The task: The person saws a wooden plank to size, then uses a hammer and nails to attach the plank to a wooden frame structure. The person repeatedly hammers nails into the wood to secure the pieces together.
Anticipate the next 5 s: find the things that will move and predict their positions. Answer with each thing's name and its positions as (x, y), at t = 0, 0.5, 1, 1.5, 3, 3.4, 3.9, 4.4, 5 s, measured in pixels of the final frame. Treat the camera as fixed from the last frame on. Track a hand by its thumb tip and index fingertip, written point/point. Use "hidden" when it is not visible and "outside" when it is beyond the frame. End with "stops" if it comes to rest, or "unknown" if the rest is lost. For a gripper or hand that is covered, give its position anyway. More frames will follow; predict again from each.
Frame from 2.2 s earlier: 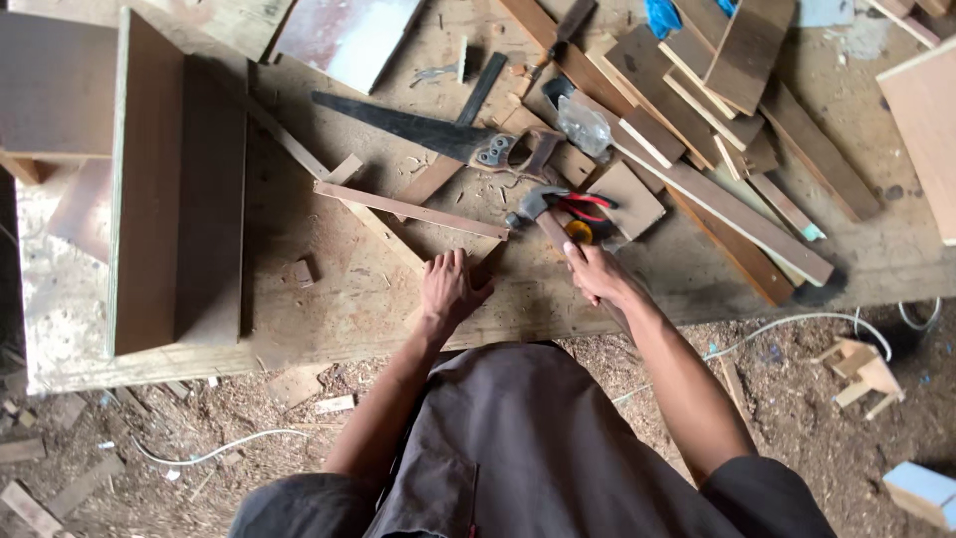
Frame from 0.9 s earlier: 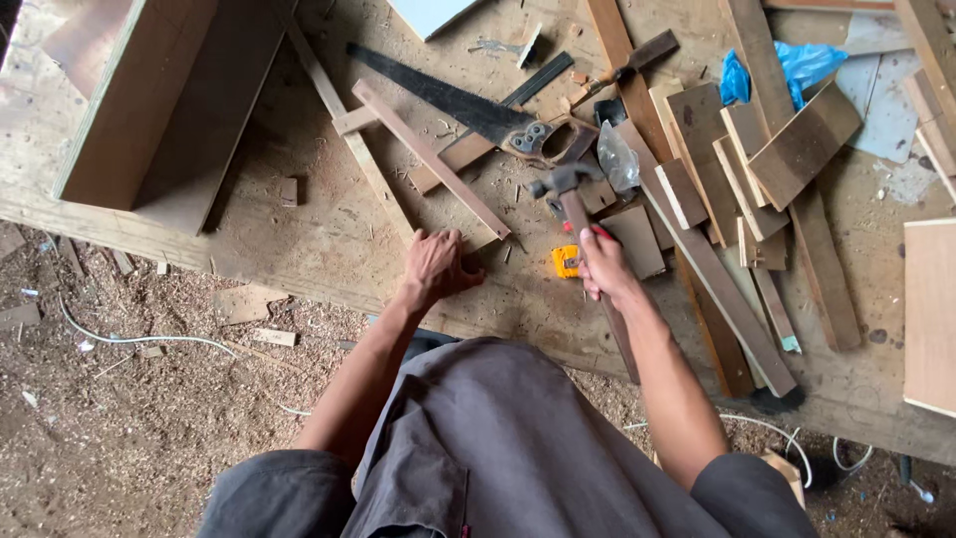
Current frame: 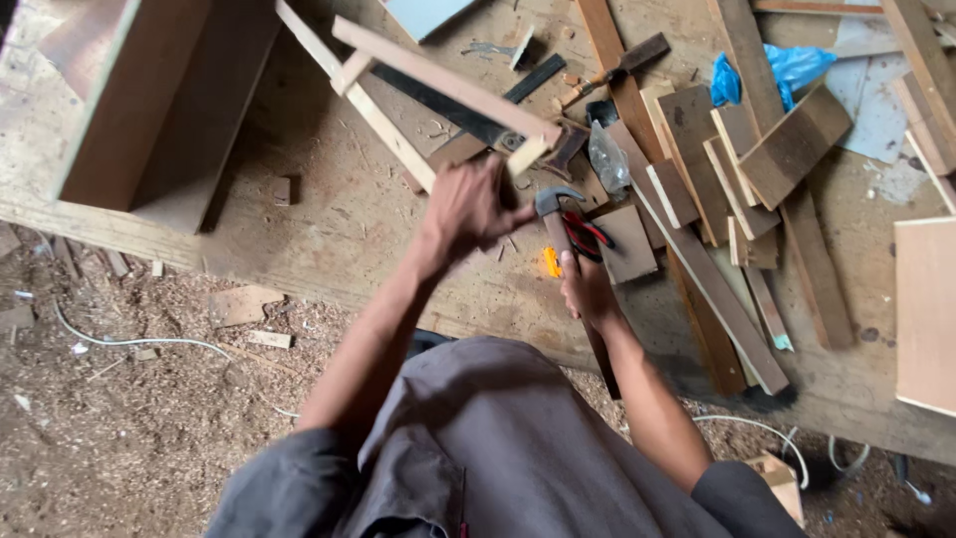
claw hammer with wooden handle: (566, 254) (567, 256) (560, 256) (559, 253) (539, 251) (511, 248) (507, 265) (496, 257) (445, 227)
frame of wooden strips: (396, 138) (378, 174) (379, 196) (395, 197) (418, 216) (414, 203) (422, 166) (430, 205) (412, 224)
left hand: (527, 206)/(491, 198) (450, 264)/(444, 234) (439, 304)/(430, 269) (438, 307)/(414, 273) (348, 263)/(299, 248) (378, 275)/(347, 246) (369, 238)/(358, 222) (343, 280)/(354, 239) (354, 272)/(355, 241)
right hand: (565, 253)/(565, 278) (565, 258)/(564, 277) (557, 254)/(558, 274) (558, 254)/(557, 275) (537, 256)/(539, 276) (505, 255)/(504, 274) (499, 273)/(496, 290) (487, 266)/(487, 283) (441, 237)/(454, 251)

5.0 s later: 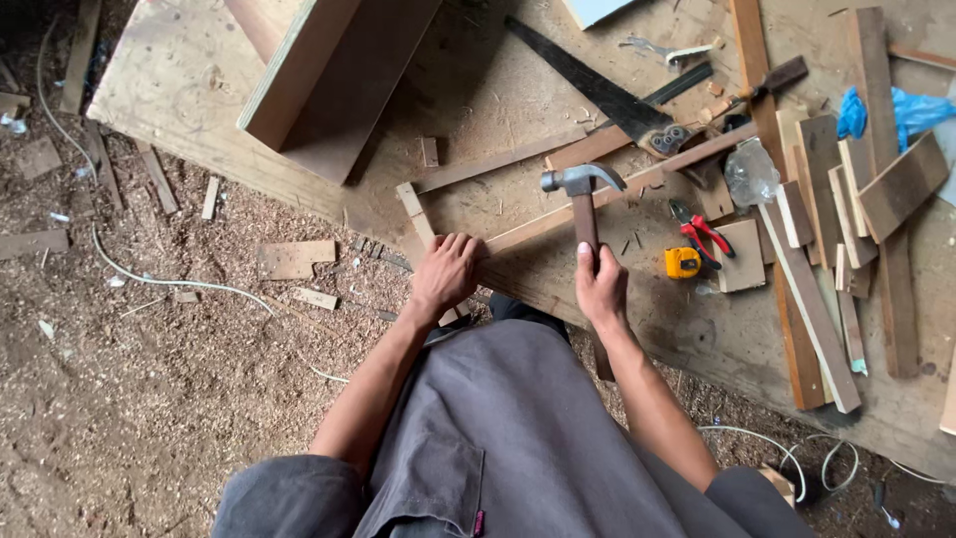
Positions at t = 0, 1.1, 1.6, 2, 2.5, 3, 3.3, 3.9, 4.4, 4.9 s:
claw hammer with wooden handle: (587, 239) (611, 179) (588, 166) (598, 151) (612, 149) (569, 137) (478, 164) (459, 114) (469, 161) (474, 198)
frame of wooden strips: (538, 226) (539, 173) (536, 182) (533, 184) (541, 184) (527, 186) (559, 158) (523, 199) (554, 166) (554, 173)
left hand: (466, 260)/(477, 230) (503, 234)/(442, 173) (505, 239)/(438, 178) (509, 240)/(450, 186) (514, 233)/(456, 182) (490, 234)/(439, 219) (487, 239)/(451, 220) stops
right hand: (584, 249)/(587, 264) (612, 196)/(616, 196) (588, 187)/(590, 165) (601, 164)/(607, 153) (617, 167)/(619, 148) (570, 156)/(577, 149) (477, 174)/(493, 168) (464, 136)/(476, 139) (471, 179)/(481, 176) (475, 215)/(481, 185)

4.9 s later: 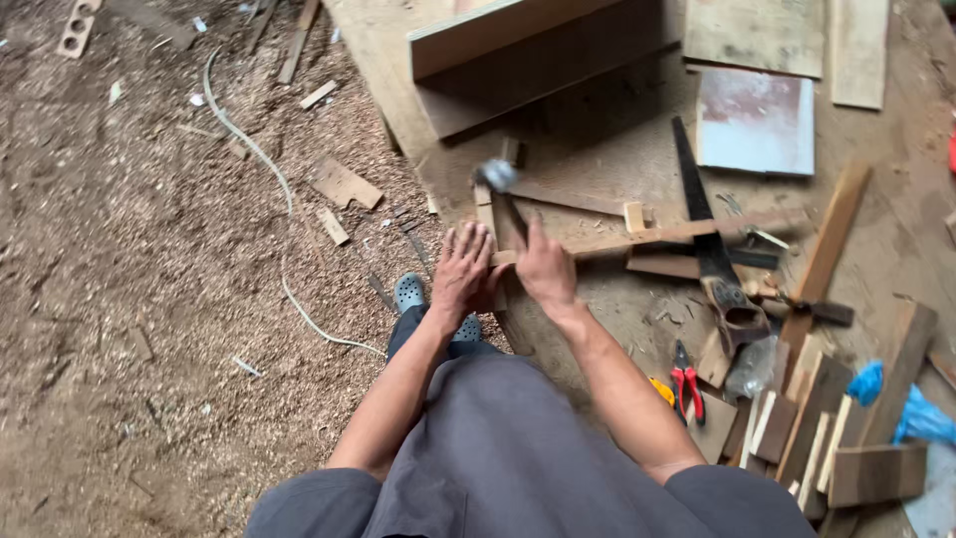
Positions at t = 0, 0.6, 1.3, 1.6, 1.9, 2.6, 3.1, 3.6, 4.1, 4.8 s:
claw hammer with wooden handle: (518, 221) (609, 330) (637, 372) (652, 361) stops
frame of wooden strips: (595, 247) (614, 259) (602, 244) (579, 229) (566, 234) (571, 219) (561, 211) (570, 226) (568, 222) (582, 215)
left hand: (500, 262)/(485, 229) (561, 276)/(553, 262) (562, 249)/(561, 267) (541, 246)/(533, 264) (556, 233)/(547, 225) (577, 249)/(566, 240) (568, 252)/(567, 225) (574, 257)/(572, 232) (577, 257)/(575, 231) (589, 253)/(587, 229)
right hand: (512, 231)/(533, 214) (608, 338)/(624, 344) (649, 341)/(648, 337) (613, 267)/(620, 260) (597, 265)/(612, 262) (611, 255)/(639, 234) (602, 254)/(624, 228) (611, 238)/(642, 214) (595, 253)/(612, 226) (634, 287)/(642, 277)

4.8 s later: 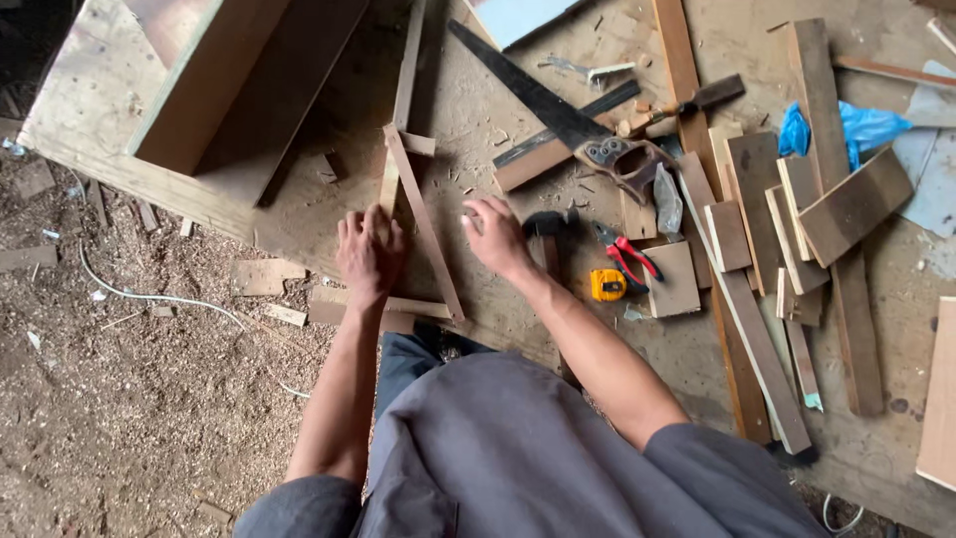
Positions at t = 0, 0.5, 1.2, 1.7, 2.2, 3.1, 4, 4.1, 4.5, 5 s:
claw hammer with wooden handle: (550, 259) (564, 262) (570, 266) (570, 271) (483, 213) (464, 210) (437, 200) (432, 197) (437, 194) (437, 186)
frame of wooden strips: (390, 187) (398, 193) (398, 193) (398, 193) (398, 193) (377, 219) (391, 226) (393, 223) (396, 224) (406, 225)
small metal nail: hidden hidden hidden (517, 191) (352, 160) (355, 155) (366, 168) (367, 165) (369, 171) (373, 175)
left hand: (394, 228)/(373, 209) (588, 179)/(581, 183) (603, 178)/(594, 179) (519, 183)/(521, 184) (339, 157)/(345, 159) (355, 162)/(353, 151) (368, 177)/(368, 167) (372, 178)/(372, 169) (370, 178)/(369, 167) (379, 185)/(364, 172)
right hand: (463, 221)/(463, 206) (565, 273)/(579, 272) (571, 279)/(586, 274) (563, 286)/(581, 259) (463, 223)/(472, 219) (439, 216)/(443, 214) (416, 208)/(431, 212) (416, 207)/(429, 212) (421, 201)/(433, 204) (419, 199)/(433, 206)

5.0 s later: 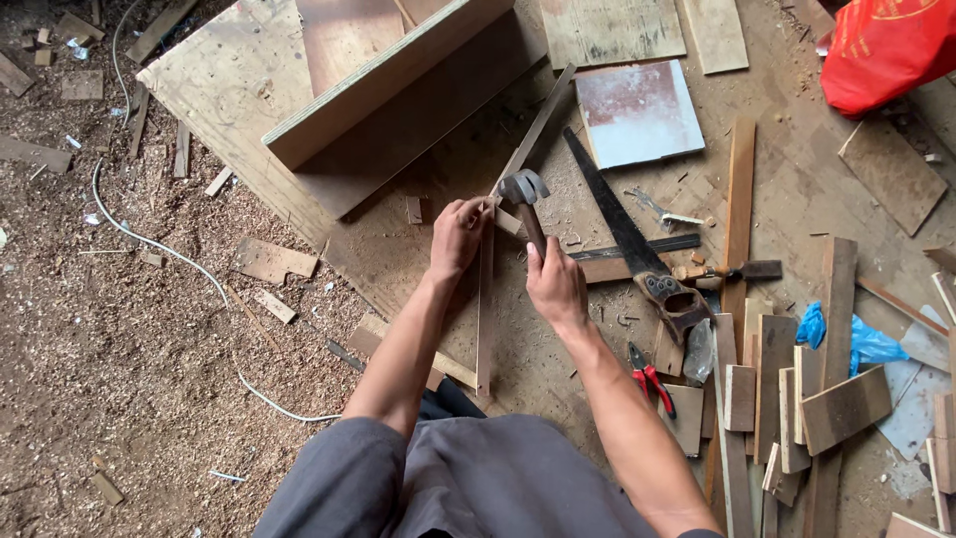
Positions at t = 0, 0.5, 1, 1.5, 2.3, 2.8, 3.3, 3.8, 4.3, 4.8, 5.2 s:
claw hammer with wooden handle: (536, 239) (525, 238) (542, 234) (541, 262) (525, 265) (512, 255) (511, 249) (540, 251) (546, 231) (543, 228) (535, 232)
frame of wooden strips: (478, 254) (479, 239) (477, 232) (473, 228) (470, 226) (469, 229) (468, 225) (470, 228) (471, 224) stops
left hand: (490, 215)/(481, 197) (498, 240)/(468, 221) (492, 239)/(468, 226) (489, 243)/(468, 220) (490, 249)/(475, 219) (486, 249)/(473, 220) (485, 247)/(472, 218) (477, 253)/(479, 221) (486, 253)/(477, 228) (485, 251)/(473, 227) (487, 249)/(465, 223)
right hand: (531, 247)/(533, 257) (521, 244)/(524, 253) (537, 233)/(543, 239) (541, 247)/(525, 260) (531, 253)/(513, 264) (517, 240)/(499, 251) (514, 235)/(496, 247) (543, 251)/(533, 227) (547, 240)/(536, 209) (536, 229)/(542, 228) (532, 234)/(537, 238)

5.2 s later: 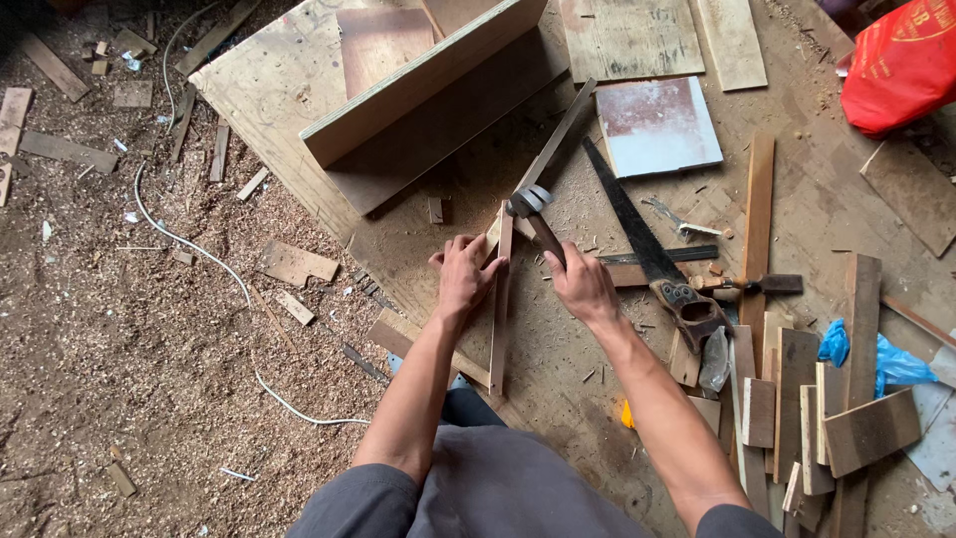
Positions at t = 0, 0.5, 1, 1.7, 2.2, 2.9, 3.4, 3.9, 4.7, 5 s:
claw hammer with wooden handle: (554, 250) (569, 234) (537, 270) (532, 267) (544, 264) (556, 249) (535, 246) (571, 252) (577, 203) (580, 211)
right hand: (552, 252)/(556, 256) (565, 248)/(565, 249) (543, 258)/(524, 271) (536, 251)/(519, 262) (539, 258)/(538, 271) (552, 254)/(557, 256) (535, 258)/(540, 258) (562, 259)/(575, 259) (567, 229)/(586, 193) (572, 234)/(593, 202)

